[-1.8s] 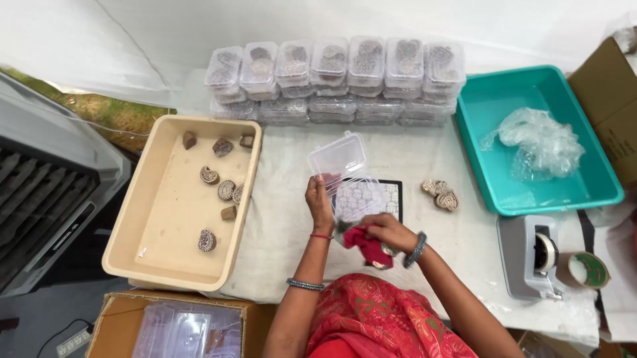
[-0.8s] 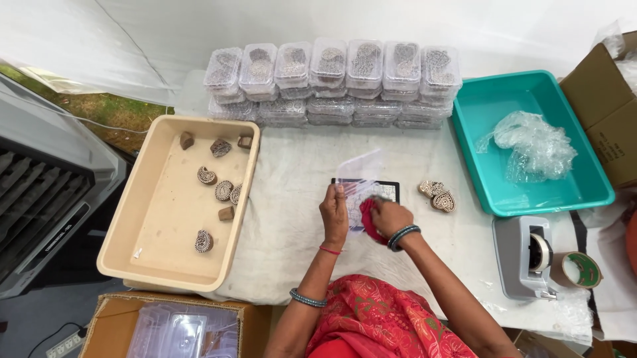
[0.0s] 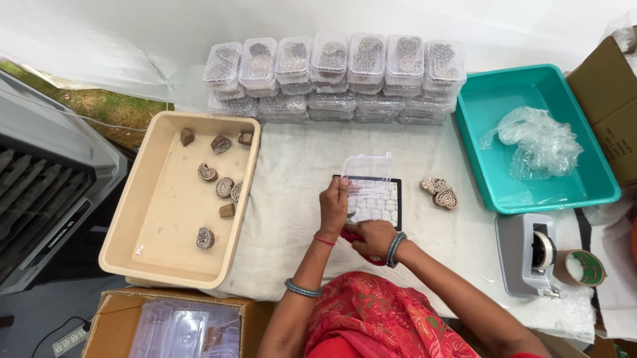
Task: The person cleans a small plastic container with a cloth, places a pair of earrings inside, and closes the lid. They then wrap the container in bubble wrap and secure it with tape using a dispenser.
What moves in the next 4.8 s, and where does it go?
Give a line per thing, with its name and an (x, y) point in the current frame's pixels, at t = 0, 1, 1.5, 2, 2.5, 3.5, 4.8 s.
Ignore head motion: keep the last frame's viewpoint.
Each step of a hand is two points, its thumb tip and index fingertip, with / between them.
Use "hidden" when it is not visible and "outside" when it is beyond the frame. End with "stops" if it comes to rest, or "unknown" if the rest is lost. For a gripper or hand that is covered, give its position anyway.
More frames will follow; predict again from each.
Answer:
small clear plastic container with hinged lid: (366, 194) (336, 186) (350, 195) (379, 208) (367, 201) (351, 190) (368, 194)
red and green patterned cloth: (358, 239) (370, 246) (390, 193) (386, 200) (406, 198) (393, 203) (397, 185)
left hand: (345, 179)/(350, 186) (297, 181)/(306, 176) (323, 195)/(333, 192) (353, 176)/(358, 163) (341, 170)/(348, 163) (329, 189)/(323, 181) (363, 205)/(370, 203)
right hand: (357, 244)/(345, 229) (376, 241)/(366, 230) (389, 196)/(400, 181) (394, 189)/(383, 184) (417, 186)/(398, 181) (403, 202)/(407, 192) (405, 177)/(398, 173)

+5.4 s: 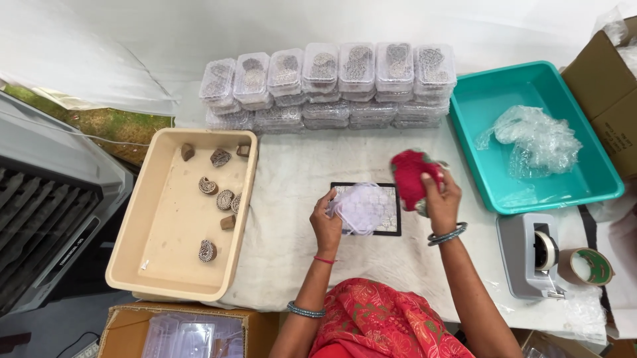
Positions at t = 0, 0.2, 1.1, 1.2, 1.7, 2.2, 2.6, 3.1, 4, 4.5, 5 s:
small clear plastic container with hinged lid: (359, 208) (353, 214) (370, 229) (370, 230) (365, 223) (359, 217) (353, 209) (356, 213) (361, 209) (365, 208) (354, 201)
red and green patterned cloth: (413, 178) (358, 196) (377, 202) (383, 209) (391, 206) (390, 194) (401, 220) (372, 226) (426, 211) (397, 196) (377, 202)
left hand: (340, 204)/(333, 189) (345, 205)/(340, 193) (356, 212)/(336, 185) (357, 214)/(333, 185) (342, 211)/(331, 184) (336, 205)/(341, 195) (328, 206)/(334, 193) (337, 207)/(344, 197) (342, 202)/(343, 197) (347, 203)/(356, 202) (345, 203)/(357, 203)
right hand: (425, 174)/(427, 165) (359, 217)/(355, 201) (380, 211)/(376, 200) (388, 210)/(384, 203) (394, 203)/(388, 196) (396, 210)/(388, 196) (417, 233)/(403, 225) (377, 246)/(363, 241) (435, 220)/(430, 206) (402, 200)/(404, 190) (367, 216)/(368, 202)

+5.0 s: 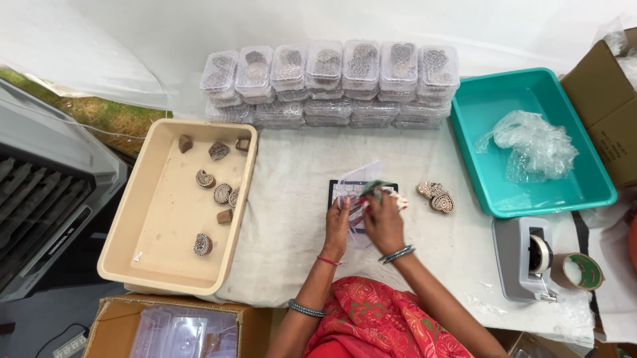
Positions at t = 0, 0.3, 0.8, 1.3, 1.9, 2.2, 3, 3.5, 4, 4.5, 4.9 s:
red and green patterned cloth: (378, 199) (363, 209) (383, 201) (374, 209) (363, 218) (353, 252) (427, 267) stops
left hand: (346, 199)/(357, 199) (341, 201)/(351, 200) (348, 198)/(358, 196) (347, 186)/(349, 189) (350, 195)/(352, 200) (332, 189)/(339, 191) (346, 181)/(352, 183) (355, 227)/(347, 203) (352, 226)/(345, 204) (351, 219)/(346, 205) (346, 215)/(346, 205)
right hand: (367, 213)/(368, 198) (359, 227)/(352, 213) (371, 219)/(370, 207) (371, 233)/(360, 224) (366, 239)/(362, 227) (353, 251)/(345, 231) (386, 212)/(389, 210) (388, 205)/(390, 206) (399, 216)/(402, 213) (430, 205)/(441, 182) (428, 203)/(435, 179)

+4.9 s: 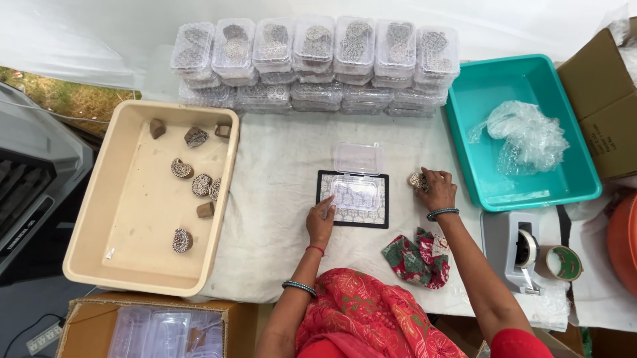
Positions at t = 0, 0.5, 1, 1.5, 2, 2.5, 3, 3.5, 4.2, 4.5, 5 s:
carved wooden block with pale pattern: (417, 181) (376, 185) (348, 188) (360, 189) (365, 188) stops
carved teardrop-shaped wooden block: (433, 194) (433, 194) (433, 194) (433, 194) (433, 194) (434, 192) (429, 193) (344, 190) stops
left hand: (334, 206)/(334, 196) (333, 206)/(334, 196) (335, 209)/(334, 196) (334, 211)/(334, 197) (336, 212)/(334, 196) (339, 213)/(333, 194) (339, 215)/(333, 195) (339, 217)/(335, 196) (336, 217)/(335, 195) (339, 215)/(332, 193) (349, 201)/(337, 181)
right hand: (416, 192)/(424, 168) (375, 194)/(383, 171) (350, 199)/(354, 181) (360, 200)/(366, 182) (402, 200)/(410, 188) (432, 209)/(441, 180) (427, 205)/(436, 176) (347, 203)/(344, 171) (345, 201)/(342, 181) (363, 194)/(368, 177) (367, 199)/(371, 181)

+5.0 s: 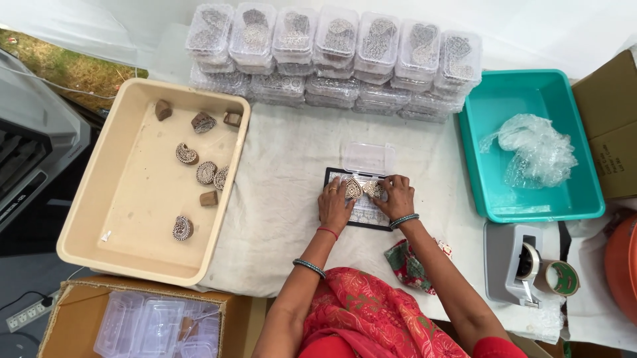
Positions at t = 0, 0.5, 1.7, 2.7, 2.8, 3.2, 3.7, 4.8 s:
left hand: (355, 201)/(344, 180) (354, 201)/(346, 180) (344, 204)/(335, 191) (339, 192)/(327, 181) (348, 198)/(334, 178) (348, 204)/(342, 182) stops
right hand: (373, 200)/(379, 182) (376, 203)/(378, 184) (402, 163)/(403, 155) (386, 193)/(390, 182) (384, 197)/(391, 184) (380, 202)/(390, 185) stops

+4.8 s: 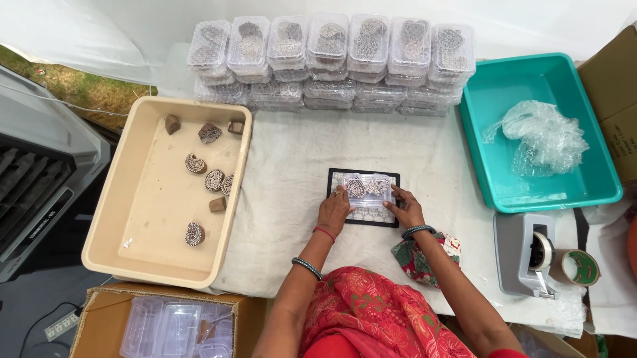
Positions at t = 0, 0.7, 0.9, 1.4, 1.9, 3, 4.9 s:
small clear plastic container with hinged lid: (366, 190) (364, 190) (363, 189) (362, 189) (353, 189) stops
crumpled clear bubble wrap: (540, 136) (540, 136) (540, 136) (540, 136) (540, 136) (567, 125) (537, 124)
left hand: (353, 209)/(344, 187) (353, 208)/(344, 191) (353, 209)/(343, 195) (349, 209)/(347, 192) (353, 214)/(340, 188) (364, 249)/(348, 224) unknown
right hand: (383, 203)/(392, 184) (382, 203)/(390, 184) (382, 203)/(390, 183) (380, 203)/(388, 184) (385, 199)/(394, 181) (598, 130)/(608, 124) (558, 119)/(564, 113)

